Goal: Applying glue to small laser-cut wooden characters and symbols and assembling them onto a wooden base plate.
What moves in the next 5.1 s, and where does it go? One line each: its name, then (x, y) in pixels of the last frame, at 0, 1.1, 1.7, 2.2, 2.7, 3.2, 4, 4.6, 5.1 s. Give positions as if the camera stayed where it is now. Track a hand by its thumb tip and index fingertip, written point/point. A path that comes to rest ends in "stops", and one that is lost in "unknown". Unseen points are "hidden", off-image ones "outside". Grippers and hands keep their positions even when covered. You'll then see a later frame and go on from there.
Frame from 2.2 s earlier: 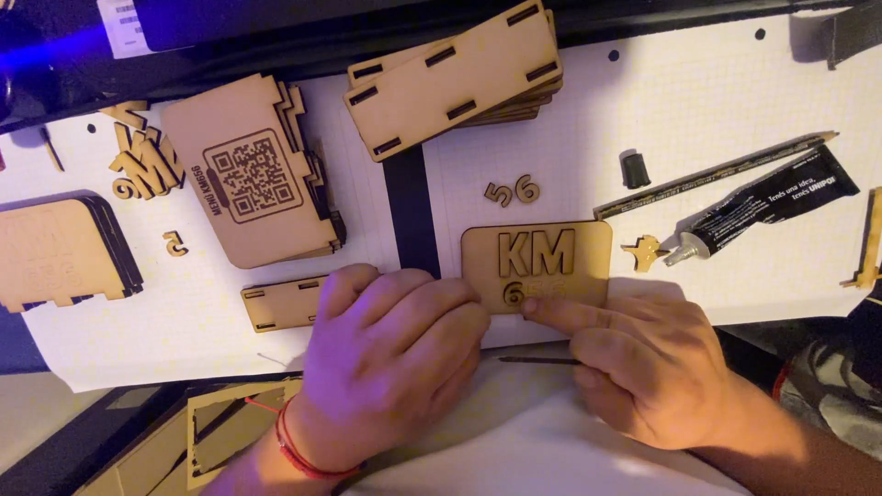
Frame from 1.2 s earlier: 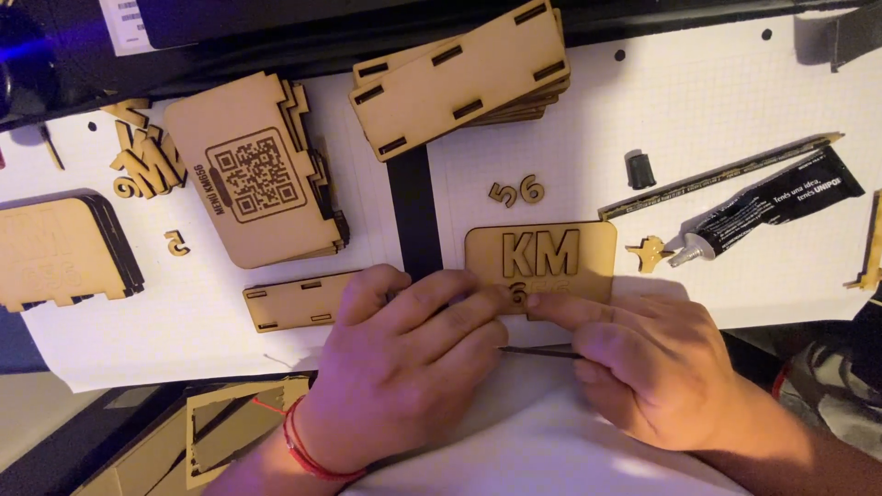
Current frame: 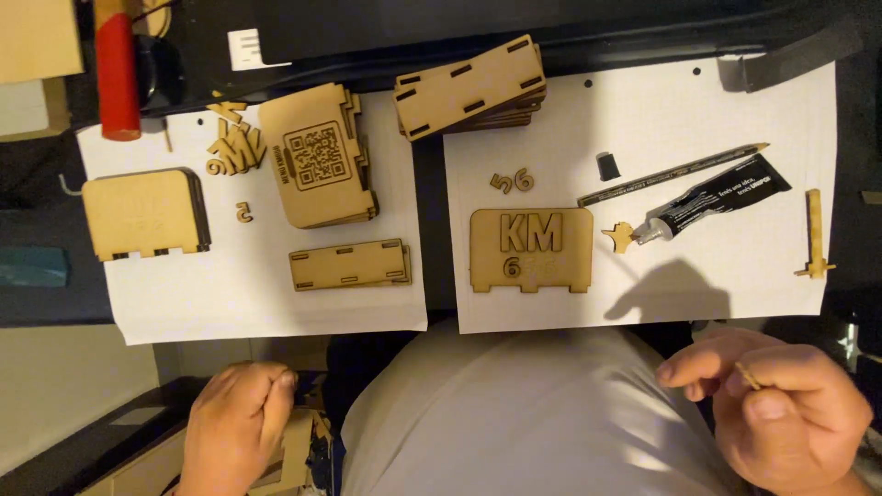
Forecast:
thin wooden glue applicator stick: (748, 376) (541, 338) (650, 361) (710, 292) (689, 297) (714, 347) (762, 395) (782, 400) (764, 414)
small wooden number 5: (502, 182) (502, 182) (502, 182) (494, 177) (486, 171) (600, 276) (693, 342) (694, 357) (691, 346)
left hand: (285, 383)/(280, 388) (296, 374)/(309, 349) (452, 297)/(465, 299) (502, 172)/(473, 187) (496, 188)/(481, 180) (597, 302)/(645, 298) (684, 392)/(714, 377) (685, 412)/(719, 405) (679, 393)/(710, 376)
right hand: (765, 400)/(740, 390) (549, 353)/(560, 338) (663, 383)/(650, 360) (723, 301)/(718, 303) (696, 315)/(687, 294) (730, 361)/(693, 350) (806, 428)/(784, 409) (828, 437)/(810, 415) (813, 453)/(801, 426)

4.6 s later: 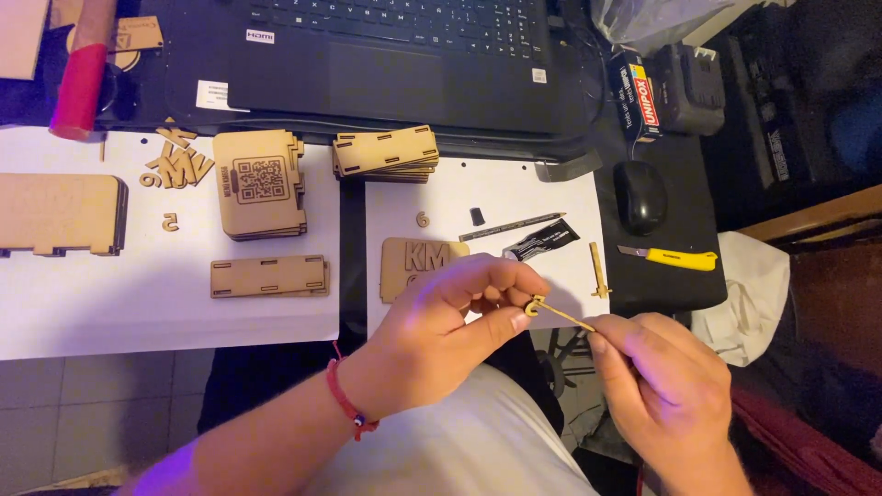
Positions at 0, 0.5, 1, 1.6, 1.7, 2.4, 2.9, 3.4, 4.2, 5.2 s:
thin wooden glue applicator stick: (576, 321) (570, 333) (567, 337) (558, 344) (558, 344) (562, 354) (567, 352) (593, 330) (532, 306) (529, 291)
small wooden number 5: (533, 306) (533, 306) (536, 309) (540, 316) (540, 315) (534, 314) (535, 317) (520, 308) (563, 243) hidden
left hand: (527, 316)/(541, 301) (525, 316)/(538, 296) (526, 321)/(543, 296) (530, 325)/(544, 303) (528, 324)/(544, 302) (525, 321)/(536, 302) (524, 325)/(538, 303) (516, 322)/(532, 296) (558, 249)/(568, 240) (517, 220)/(514, 222)
right hand: (597, 335)/(589, 326) (594, 350)/(587, 336) (591, 355)/(586, 336) (585, 361)/(567, 358) (583, 361)/(566, 363) (590, 371)/(568, 392) (594, 371)/(575, 382) (618, 354)/(610, 343) (544, 309)/(539, 313) (545, 298)/(545, 304)

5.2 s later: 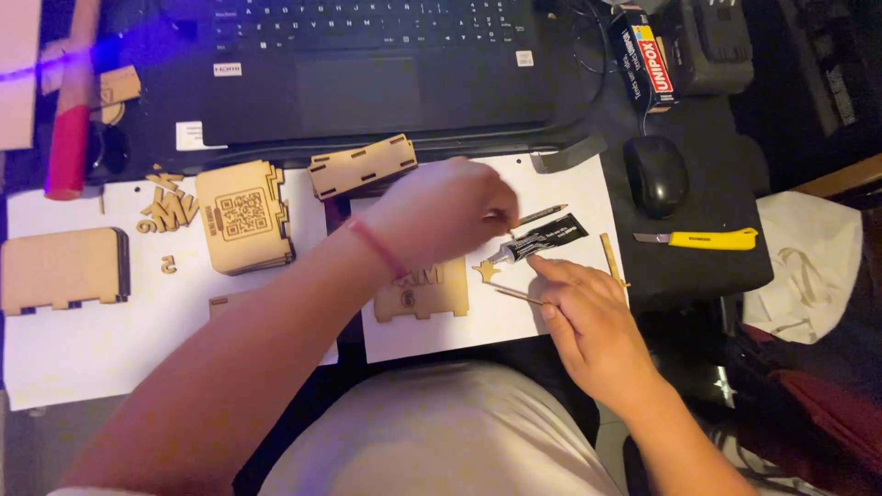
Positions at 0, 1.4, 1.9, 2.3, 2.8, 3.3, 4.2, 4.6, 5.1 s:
thin wooden glue applicator stick: (526, 298) (512, 296) (506, 296) (506, 296) (507, 295) (512, 301) (536, 299) stops
left hand: (505, 224)/(504, 225) (534, 250)/(530, 233) (524, 254)/(524, 237) (520, 251)/(520, 243) (525, 247)/(520, 243) (527, 252)/(520, 241) (410, 242)/(423, 244) (409, 238)/(420, 245) (419, 238)/(419, 244)
right hand: (543, 304)/(546, 310) (525, 316)/(518, 300) (520, 315)/(514, 301) (519, 313)/(513, 298) (519, 313)/(511, 298) (519, 316)/(514, 299) (549, 322)/(539, 303) stops

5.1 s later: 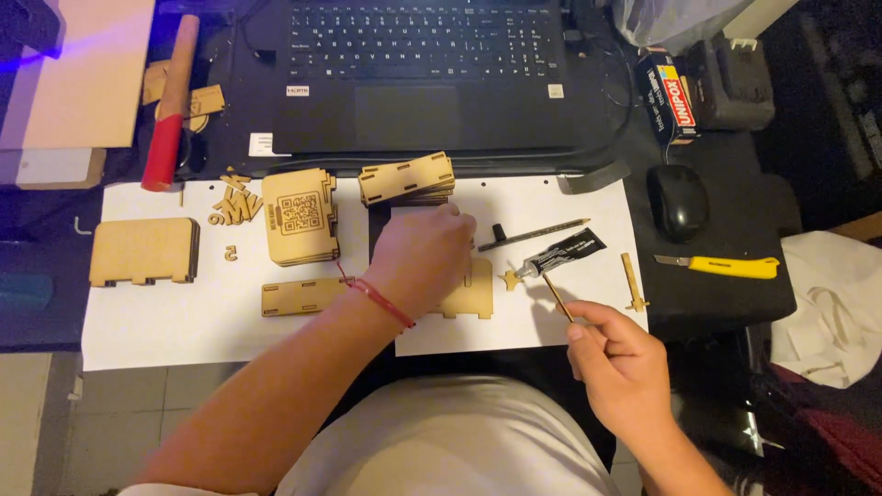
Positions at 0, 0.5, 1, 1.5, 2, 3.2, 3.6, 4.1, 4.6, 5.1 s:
thin wooden glue applicator stick: (564, 309) (564, 311) (572, 317) (573, 319) (581, 337) (596, 349) (597, 348) (595, 344) (602, 343) (603, 342)
small wooden number 5: hidden hidden hidden (527, 292) (535, 321) (547, 337) (547, 342) (542, 337) (542, 334) (546, 331)
left hand: (451, 245)/(450, 252) (465, 249)/(456, 257) (463, 245)/(450, 259) (514, 307)/(530, 287) (527, 340)/(538, 319) (544, 357)/(549, 331) (541, 358)/(548, 323) (537, 355)/(540, 314) (532, 350)/(537, 318) (536, 349)/(547, 322)
right hand: (574, 330)/(564, 312) (574, 332)/(563, 315) (582, 337)/(571, 320) (583, 337)/(577, 316) (598, 357)/(588, 334) (620, 359)/(612, 342) (626, 359)/(616, 345) (625, 359)/(616, 342) (630, 354)/(622, 341) (629, 355)/(624, 341)

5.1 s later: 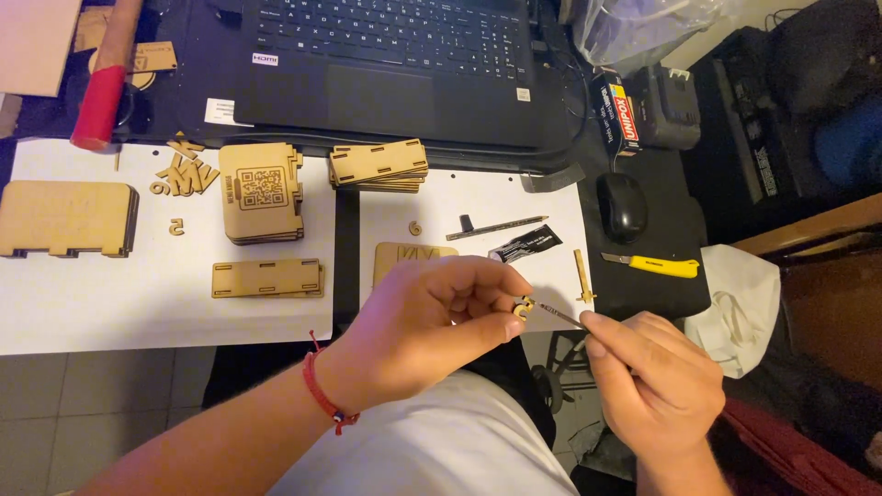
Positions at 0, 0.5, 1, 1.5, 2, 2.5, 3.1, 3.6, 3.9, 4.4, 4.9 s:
thin wooden glue applicator stick: (571, 320) (555, 328) (561, 325) (569, 331) (565, 328) (554, 328) (567, 324) (566, 332) (562, 327) (559, 328) (680, 284)
left hand: (515, 324)/(524, 299) (524, 331)/(524, 302) (520, 328)/(528, 305) (520, 326)/(531, 302) (521, 325)/(528, 305) (513, 322)/(519, 297) (516, 330)/(519, 301) (517, 328)/(520, 305) (520, 333)/(520, 306) (519, 342)/(515, 310) (506, 327)/(508, 296)
right hand: (593, 332)/(589, 318) (579, 342)/(574, 323) (580, 338)/(577, 322) (594, 340)/(590, 326) (587, 333)/(584, 319) (578, 333)/(573, 319) (592, 324)/(590, 314) (594, 330)/(587, 321) (591, 323)/(583, 314) (583, 329)/(582, 317) (710, 294)/(700, 279)

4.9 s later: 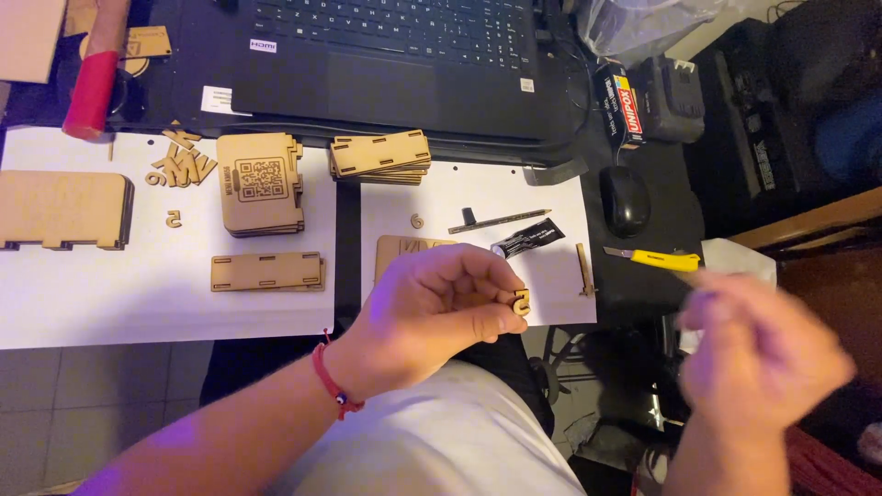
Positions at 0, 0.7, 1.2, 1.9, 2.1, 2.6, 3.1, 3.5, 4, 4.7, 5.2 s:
thin wooden glue applicator stick: (688, 280) (590, 313) (574, 321) (563, 324) (567, 323) (562, 327) (586, 321) (580, 320) (635, 315) (481, 291) (474, 283)
small wooden number 5: (521, 302) (528, 304) (527, 302) (527, 312) (526, 313) (526, 316) (519, 312) (516, 311) (400, 235) (428, 279) hidden
left hand: (514, 323)/(517, 291) (526, 329)/(526, 296) (522, 324)/(521, 291) (527, 336)/(518, 311) (526, 338)/(517, 311) (524, 340)/(517, 314) (517, 333)/(509, 306) (515, 334)/(507, 308) (397, 246)/(388, 225) (428, 280)/(427, 274) (430, 277)/(425, 269)
right hand: (719, 290)/(709, 274) (615, 317)/(606, 303) (599, 329)/(593, 311) (587, 324)/(581, 310) (594, 322)/(587, 310) (590, 335)/(574, 317) (611, 326)/(599, 312) (606, 325)/(594, 311) (651, 320)/(644, 305) (498, 291)/(490, 283) (488, 285)/(480, 276)

